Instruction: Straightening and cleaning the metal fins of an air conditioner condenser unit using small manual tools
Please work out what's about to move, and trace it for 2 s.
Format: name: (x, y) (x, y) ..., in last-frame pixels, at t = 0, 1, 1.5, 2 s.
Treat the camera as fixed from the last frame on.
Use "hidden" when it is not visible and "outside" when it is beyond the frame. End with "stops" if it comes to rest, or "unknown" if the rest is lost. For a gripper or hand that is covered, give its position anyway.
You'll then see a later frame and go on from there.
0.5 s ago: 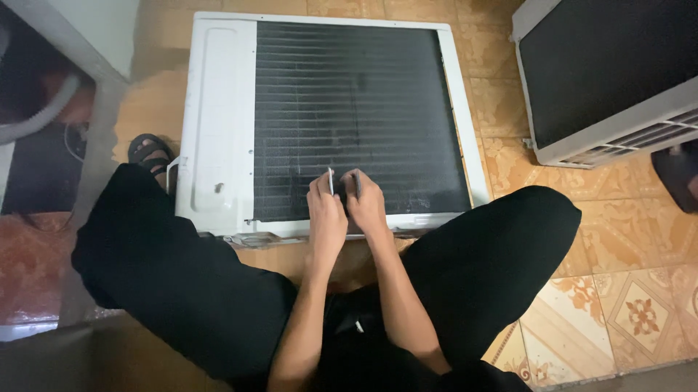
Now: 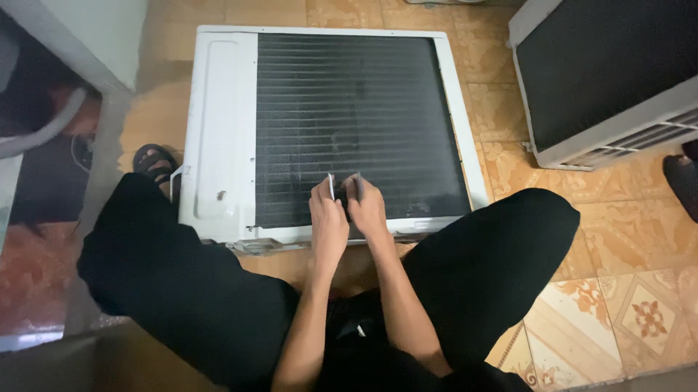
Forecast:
flat dark gray fin tool: (358, 187) (355, 188) (359, 187) (371, 182)

